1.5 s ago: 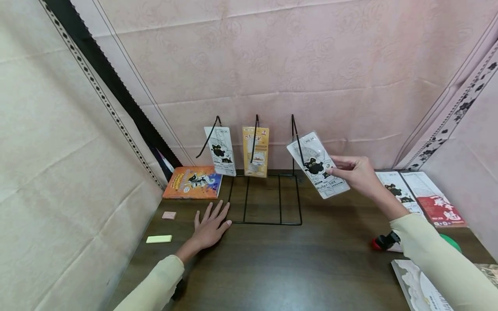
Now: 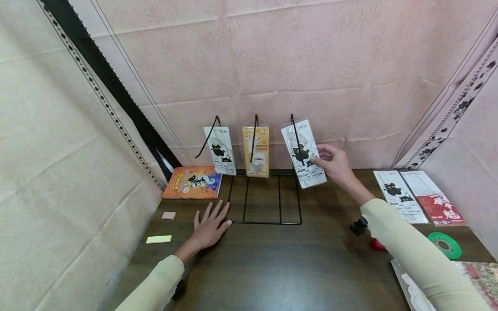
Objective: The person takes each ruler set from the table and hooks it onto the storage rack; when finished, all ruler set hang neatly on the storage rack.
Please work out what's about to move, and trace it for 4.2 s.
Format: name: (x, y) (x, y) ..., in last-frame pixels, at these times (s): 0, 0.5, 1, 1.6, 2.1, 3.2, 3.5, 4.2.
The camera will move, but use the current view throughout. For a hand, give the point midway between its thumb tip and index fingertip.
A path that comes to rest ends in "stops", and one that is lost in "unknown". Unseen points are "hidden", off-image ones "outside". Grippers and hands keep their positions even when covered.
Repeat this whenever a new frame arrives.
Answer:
white ruler set with black cat: (303, 154) (298, 151) (295, 150) stops
right hand: (309, 155) (304, 154) (302, 154) (320, 153) (359, 157) (400, 171) (401, 178) (398, 188)

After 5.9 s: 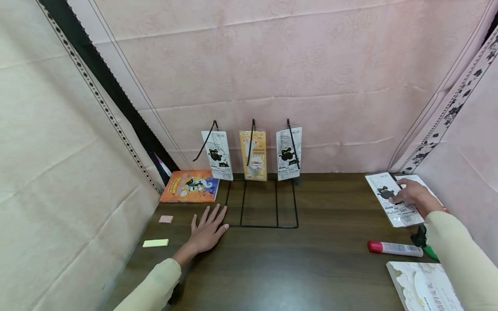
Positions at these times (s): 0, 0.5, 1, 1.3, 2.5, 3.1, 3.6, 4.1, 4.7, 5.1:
white ruler set with black cat: (394, 199) (392, 198) (390, 197) (386, 197) (344, 188) (323, 185) (303, 187) (284, 193) (259, 197) (238, 201)

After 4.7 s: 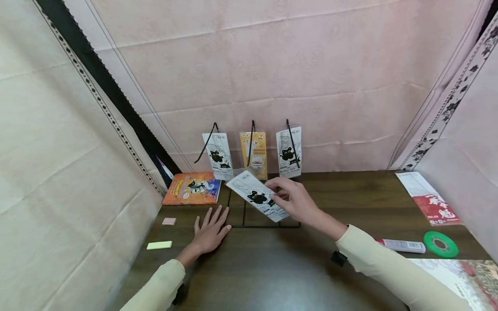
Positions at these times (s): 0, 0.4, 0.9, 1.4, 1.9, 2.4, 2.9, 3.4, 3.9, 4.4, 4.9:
white ruler set with black cat: (260, 196) (239, 201) (224, 198) (217, 194) (219, 189) (225, 186) (225, 176) (224, 171) (222, 169) stops
right hand: (266, 192) (246, 196) (234, 193) (229, 190) (229, 186) (233, 181) (234, 169) (232, 166) (230, 164) (227, 167) (231, 171)

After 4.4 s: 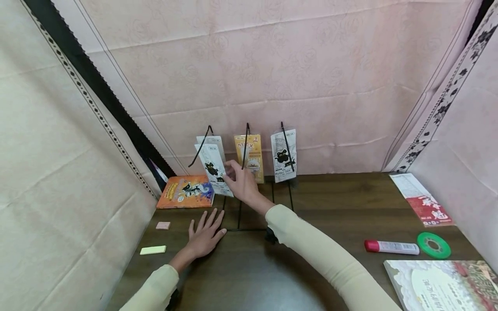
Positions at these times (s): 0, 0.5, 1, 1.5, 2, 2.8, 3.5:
right hand: (221, 170) (226, 173) (241, 181) (267, 183) (291, 185) (333, 185) (375, 187)

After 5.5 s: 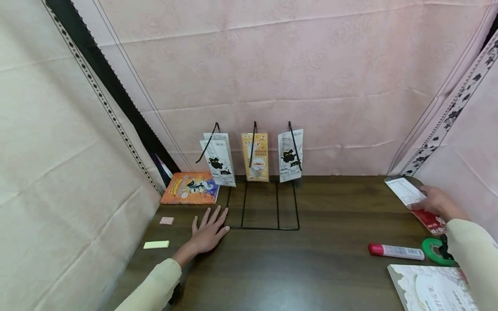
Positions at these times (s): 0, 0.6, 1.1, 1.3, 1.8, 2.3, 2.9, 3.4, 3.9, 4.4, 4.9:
red and white ruler set: (418, 206) (413, 203) (409, 199) (408, 199) (408, 199) (395, 195) (373, 190) (351, 191) (328, 191) (305, 192) (289, 195)
right hand: (413, 198) (411, 196) (405, 193) (403, 192) (405, 188) (391, 186) (369, 181) (350, 183) (329, 185) (310, 188) (299, 194)

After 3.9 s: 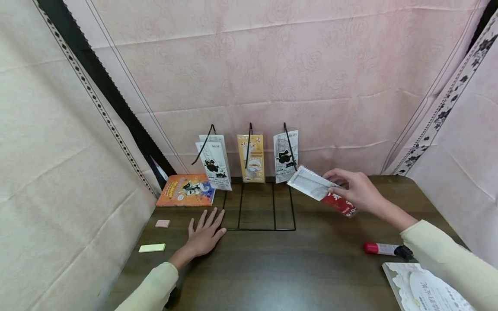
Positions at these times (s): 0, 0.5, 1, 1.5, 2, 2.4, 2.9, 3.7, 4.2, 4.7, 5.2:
red and white ruler set: (323, 191) (301, 192) (285, 195) (278, 196) (275, 194) (276, 192) (271, 185) (266, 177) (263, 171) (260, 169) (255, 167)
right hand: (324, 184) (306, 188) (295, 194) (289, 196) (285, 193) (284, 191) (279, 184) (271, 171) (267, 166) (264, 163) (258, 167)

